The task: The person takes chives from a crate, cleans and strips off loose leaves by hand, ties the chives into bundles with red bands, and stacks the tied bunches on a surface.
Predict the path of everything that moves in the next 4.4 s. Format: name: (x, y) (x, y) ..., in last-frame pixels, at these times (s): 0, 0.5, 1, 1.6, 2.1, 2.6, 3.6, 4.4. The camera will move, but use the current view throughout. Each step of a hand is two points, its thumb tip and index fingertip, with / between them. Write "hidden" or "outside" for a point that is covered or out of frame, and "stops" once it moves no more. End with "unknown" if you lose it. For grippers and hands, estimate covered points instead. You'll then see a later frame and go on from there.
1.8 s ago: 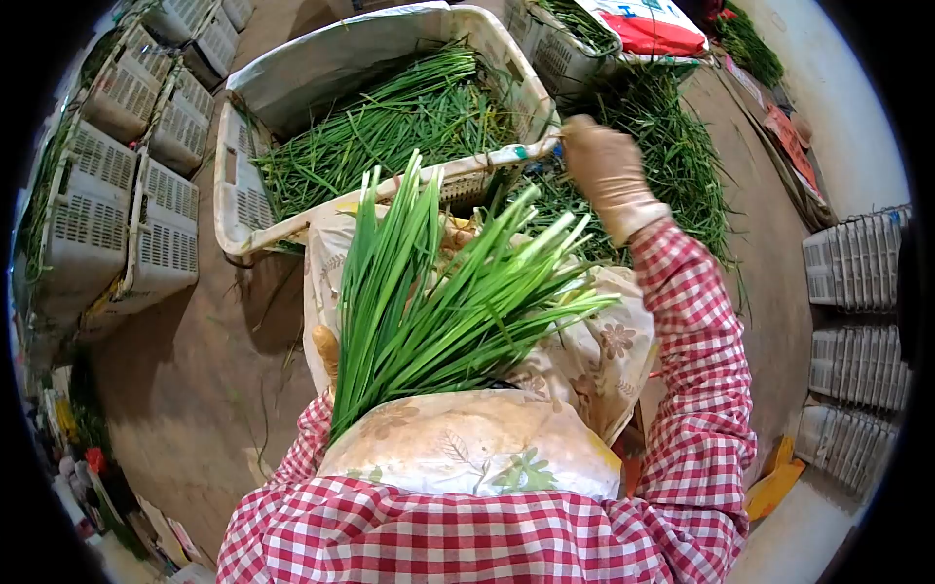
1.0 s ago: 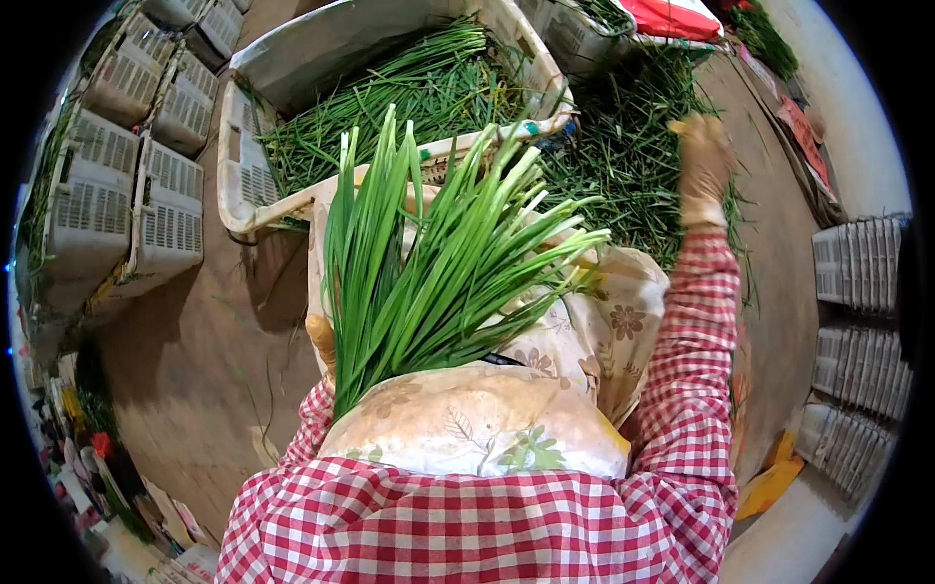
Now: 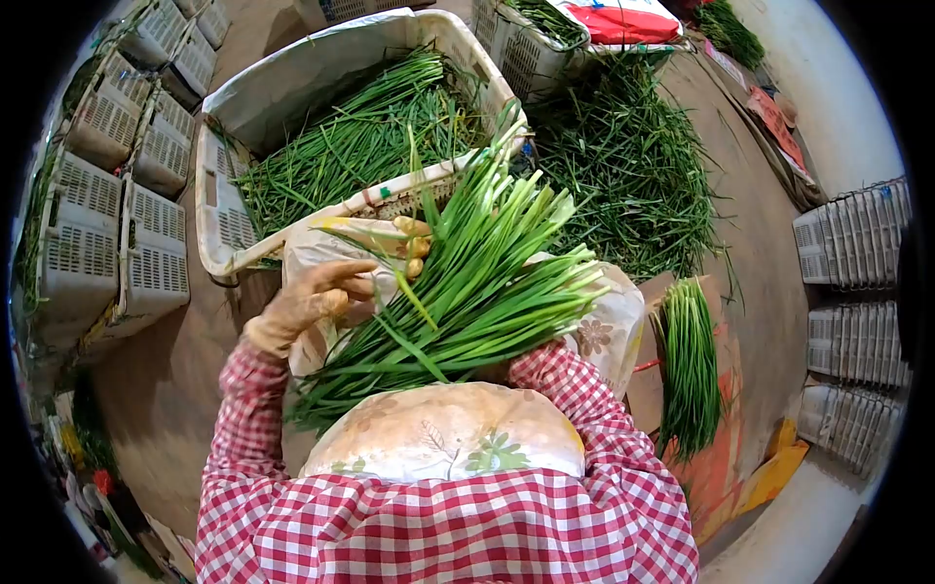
handful of green chives: (467, 292) (470, 303) (454, 296) (418, 289) (428, 296) stops
left hand: (348, 296)/(374, 265) (367, 357)/(415, 324) (377, 369)/(398, 328) (360, 369)/(386, 320) (349, 362)/(385, 324) (367, 365)/(377, 320) (381, 378)/(387, 336) (363, 368)/(381, 337)
right hand: (506, 218)/(464, 211) (569, 123)/(522, 133) (708, 76)/(687, 86) (488, 283)/(491, 263) (527, 212)/(540, 217) (485, 273)/(473, 234) (632, 161)/(628, 147) (567, 190)/(593, 209)

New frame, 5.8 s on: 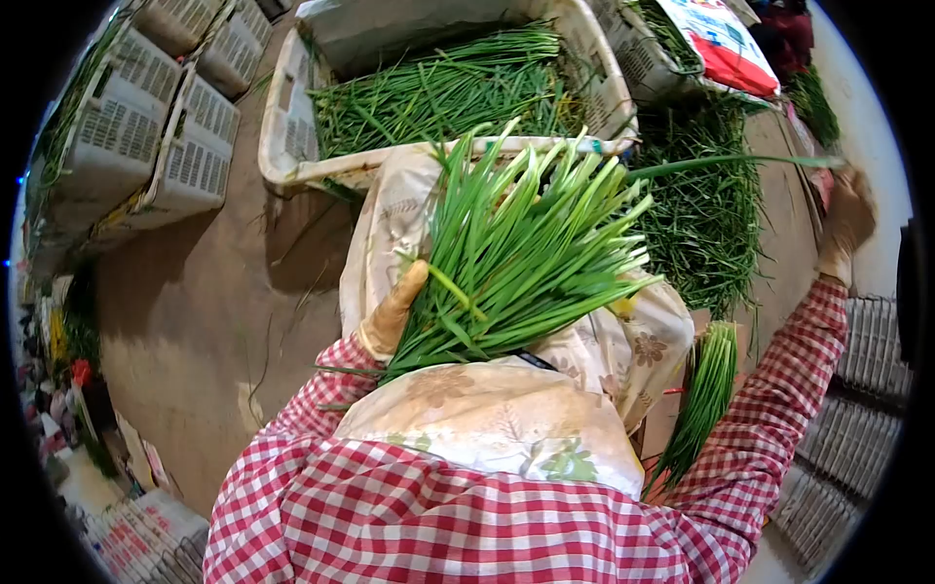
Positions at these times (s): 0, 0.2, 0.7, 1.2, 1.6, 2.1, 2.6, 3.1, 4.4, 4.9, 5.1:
handful of green chives: (511, 255) (509, 245) (535, 209) (520, 244) (531, 250) (537, 252) (618, 190) (717, 195) (646, 237) (659, 213) (655, 229)
left hand: (412, 264)/(455, 261) (398, 253)/(447, 251) (415, 237)/(465, 227) (377, 236)/(462, 229) (424, 297)/(455, 266) (479, 335)/(497, 285) (555, 257)/(588, 212) (558, 189)/(582, 182) (650, 135)/(697, 157) (645, 130)/(711, 173) (638, 140)/(702, 177)
right hand: (835, 163)/(839, 168) (769, 204)/(773, 207) (481, 267)/(506, 266) (812, 236)/(807, 219) (651, 306)/(655, 296) (658, 323)/(650, 306) (597, 234)/(560, 216) (706, 225)/(685, 214) (655, 225)/(666, 213) (749, 33)/(746, 23) (642, 72)/(659, 113)

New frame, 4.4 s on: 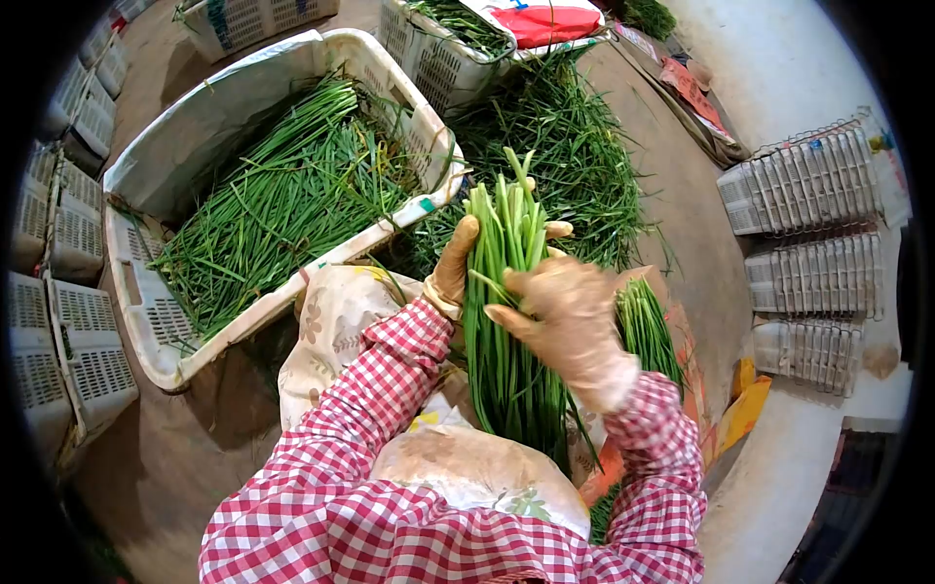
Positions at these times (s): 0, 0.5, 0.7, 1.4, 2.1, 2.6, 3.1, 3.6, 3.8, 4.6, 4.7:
handful of green chives: (508, 314) (509, 306) (511, 322) (515, 335) (526, 366) (533, 370) (535, 364) (539, 361) (535, 376) (552, 368) (553, 325)
left hand: (471, 208)/(533, 186) (457, 238)/(555, 204) (455, 248)/(546, 213) (475, 239)/(555, 221) (521, 248)/(551, 216) (525, 256)/(574, 253) (526, 260)/(572, 241) (539, 273)/(569, 244) (526, 264)/(549, 252) (486, 217)/(495, 213) (449, 169)/(463, 167)
right hand: (512, 301)/(520, 281) (561, 24)/outside (430, 162)/(473, 166) (544, 179)/(545, 192) (566, 275)/(571, 289) (581, 286)/(574, 295) (564, 298)/(559, 301) (559, 202)/(577, 220) (530, 242)/(532, 200) (707, 268)/(713, 236) (732, 295)/(718, 266)

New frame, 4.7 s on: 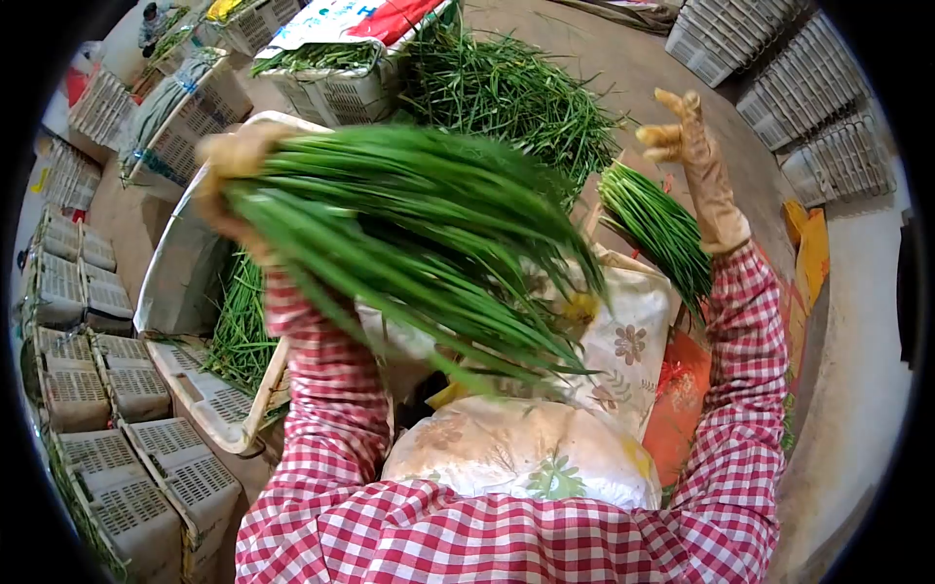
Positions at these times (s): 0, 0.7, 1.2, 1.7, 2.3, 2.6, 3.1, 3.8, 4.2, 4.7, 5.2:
handful of green chives: (409, 226) (523, 66) (527, 139) (545, 168) (501, 217) (413, 253) (359, 311) (360, 316) (335, 293) (344, 117) outside
left hand: (232, 174)/(248, 167) (727, 216)/(735, 189) (653, 252)/(649, 250) (662, 319)/(678, 302) (608, 377)/(612, 360) (548, 392)/(546, 381) (496, 391)/(488, 381) (496, 397)/(485, 388) (504, 405)/(510, 399) (315, 151)/(247, 117) outside
right hand: (659, 109)/(640, 97) (571, 259)/(625, 93) (553, 262)/(588, 191) (565, 250)/(584, 198) (599, 220)/(606, 182) (489, 248)/(489, 207) (409, 239)/(410, 249) (481, 114)/(481, 76) (343, 292)/(345, 288) (446, 153)/(394, 9) (594, 77)/outside

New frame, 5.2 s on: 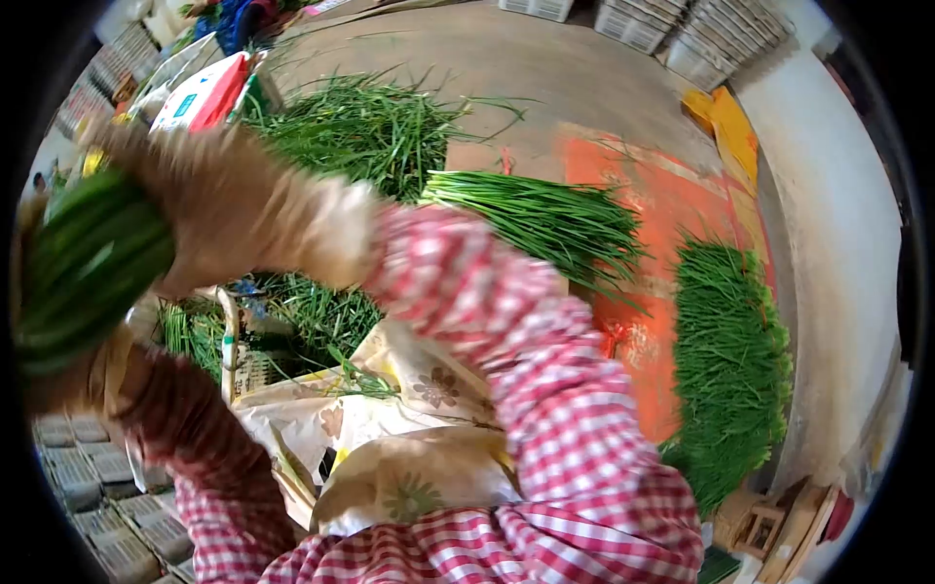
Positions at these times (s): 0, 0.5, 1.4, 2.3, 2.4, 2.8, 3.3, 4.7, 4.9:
handful of green chives: (91, 263) (647, 116) (491, 192) (507, 212) (499, 207) (485, 221) (492, 213) (504, 216) (490, 206)
red tie band: (507, 161) (507, 161) (507, 161) (507, 161) (507, 161) (507, 161) (507, 161) (417, 124) (435, 127)
left hand: (41, 286)/(32, 255) (486, 192)/(471, 157) (459, 256)/(456, 231) (480, 194)/(463, 194) (481, 199)/(463, 195) (471, 210)/(464, 210) (416, 206)/(406, 185) (473, 227)/(481, 184) (466, 245)/(481, 188)
right hand: (148, 296)/(92, 147) (660, 134)/(658, 91) (480, 245)/(477, 166) (482, 262)/(490, 191) (480, 260)/(484, 187) (494, 257)/(484, 187) (488, 250)/(491, 187) (462, 177)/(470, 178) (464, 175)/(466, 182)

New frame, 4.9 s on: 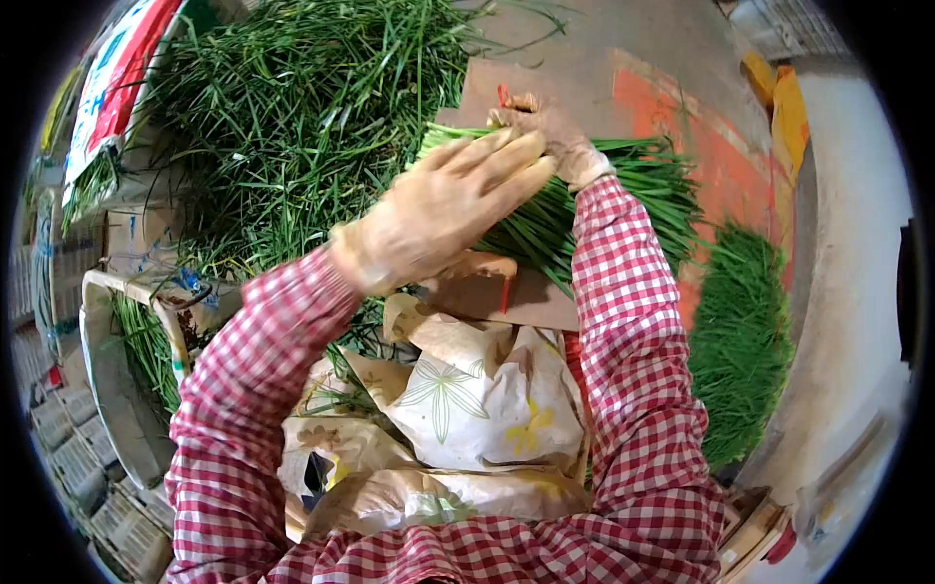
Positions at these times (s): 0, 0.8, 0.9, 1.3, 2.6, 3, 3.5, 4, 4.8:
handful of green chives: (548, 204) (548, 204) (548, 204) (560, 205) (572, 208) (585, 211) (603, 193) (617, 215) (589, 165)
red tie band: (504, 99) (498, 279) (491, 281) (517, 191) (506, 196) (522, 182) (531, 203) (535, 227) (507, 187)
left hand: (492, 257)/(533, 170) (491, 312)/(503, 302) (484, 321)/(496, 312) (546, 224)/(559, 229) (510, 163)/(523, 173) (533, 169)/(535, 181) (481, 231)/(494, 127) (493, 297)/(469, 177) (505, 134)/(484, 147)
right hand: (490, 112)/(490, 121) (498, 108)/(499, 114) (500, 115)/(504, 125) (487, 150)/(500, 150) (522, 170)/(510, 163) (522, 167)/(520, 171) (577, 169)/(569, 165) (562, 195)/(559, 184) (530, 210)/(563, 197)

